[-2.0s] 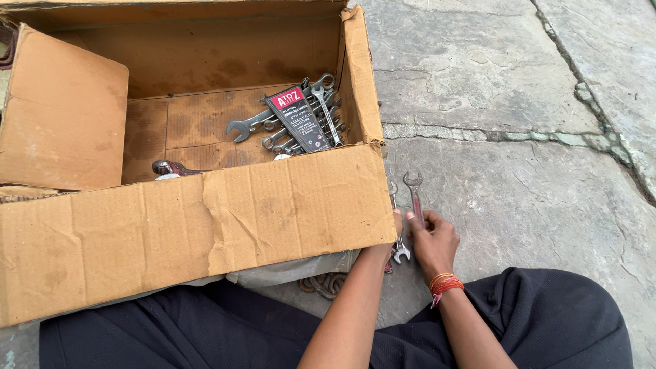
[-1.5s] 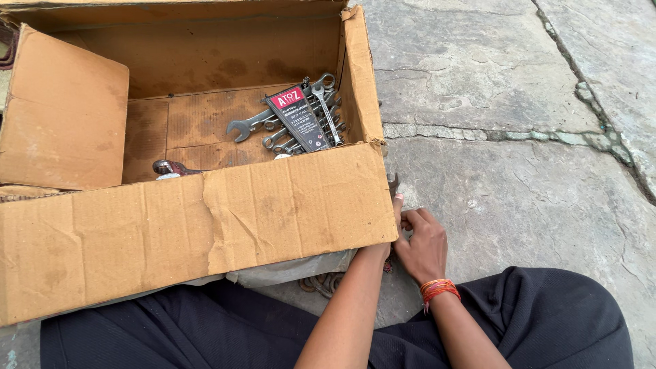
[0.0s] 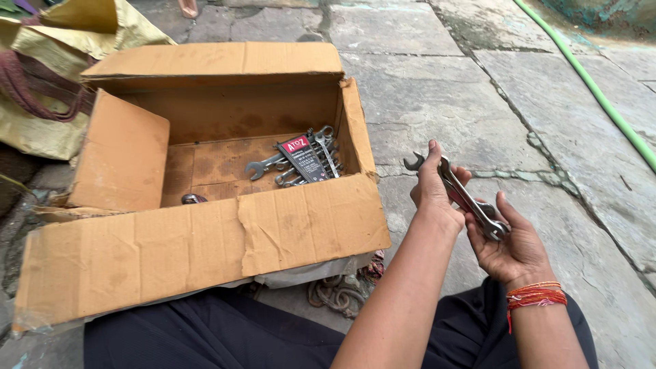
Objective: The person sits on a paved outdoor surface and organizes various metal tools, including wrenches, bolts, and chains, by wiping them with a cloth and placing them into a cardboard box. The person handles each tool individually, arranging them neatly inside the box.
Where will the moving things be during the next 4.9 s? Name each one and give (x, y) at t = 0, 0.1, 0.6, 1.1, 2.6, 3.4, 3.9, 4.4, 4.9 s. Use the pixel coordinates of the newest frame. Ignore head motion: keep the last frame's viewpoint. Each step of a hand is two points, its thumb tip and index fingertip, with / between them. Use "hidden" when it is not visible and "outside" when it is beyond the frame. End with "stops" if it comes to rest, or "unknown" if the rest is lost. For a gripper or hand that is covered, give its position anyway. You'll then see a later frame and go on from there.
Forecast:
bunch of steel wrenches: (461, 196) (455, 195) (379, 154) (292, 139) (211, 219) (220, 204) stops
left hand: (437, 146)/(445, 167) (435, 135)/(439, 160) (333, 132)/(326, 119) (206, 133)/(236, 118) (239, 194)/(210, 189) (282, 193)/(280, 181) (371, 270)/(376, 256) (357, 271)/(356, 267) (344, 264)/(337, 256)
right hand: (503, 198)/(483, 206) (498, 184)/(479, 196) (443, 140)/(424, 143) (349, 105)/(340, 118) (258, 202)/(260, 193) (286, 203)/(288, 175) (383, 249)/(398, 224) (368, 280)/(378, 265) (346, 273)/(356, 253)

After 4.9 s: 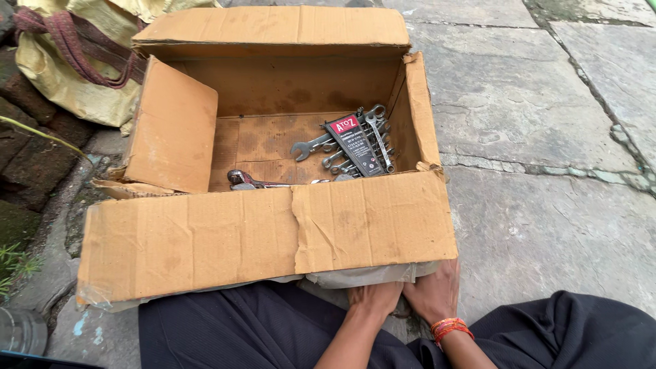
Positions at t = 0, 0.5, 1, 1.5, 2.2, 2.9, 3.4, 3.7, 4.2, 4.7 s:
open cardboard box: (279, 154) (279, 154) (288, 148) (281, 129) (274, 131) (276, 140) stops
pink patterned cloth: outside outside outside outside outside outside outside outside outside (466, 359)
rusty oval chain link: hidden hidden hidden hidden (368, 330) hidden hidden hidden hidden (367, 283)
left hand: (403, 260)/(394, 250) (393, 253)/(376, 242) (313, 208)/(305, 206) (312, 200)/(284, 196) (310, 202)/(271, 193) (370, 287)/(362, 265) (378, 310)/(371, 288) (388, 322)/(385, 310) (375, 315)/(381, 300) (373, 290)/(362, 285)
right hand: (403, 270)/(415, 249) (401, 257)/(415, 243) (401, 226)/(408, 220) (399, 196)/(408, 188) (404, 190)/(417, 184) (376, 276)/(383, 257) (391, 325)/(388, 299) (395, 333)/(399, 310) (438, 308)/(465, 285) (494, 298)/(489, 290)

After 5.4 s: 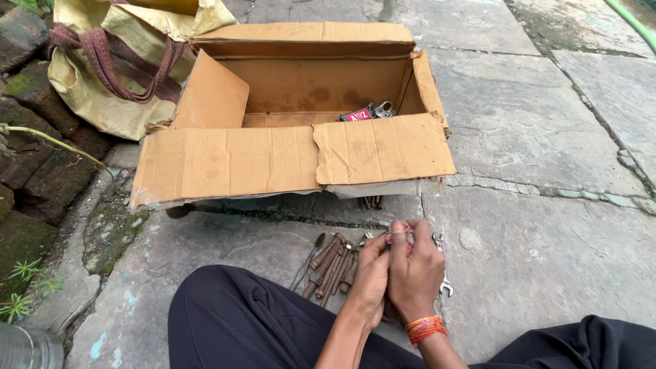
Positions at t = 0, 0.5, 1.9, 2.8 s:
pink patterned cloth: (403, 240) (423, 280) (470, 133) (390, 134)
rusty oval chain link: hidden hidden (410, 102) (363, 101)
left hand: (397, 239)/(409, 242) (408, 230)/(411, 250) (426, 107)/(409, 88) (368, 104)/(363, 108)
right hand: (397, 223)/(406, 225) (430, 208)/(419, 228) (433, 120)/(424, 113) (367, 107)/(373, 112)

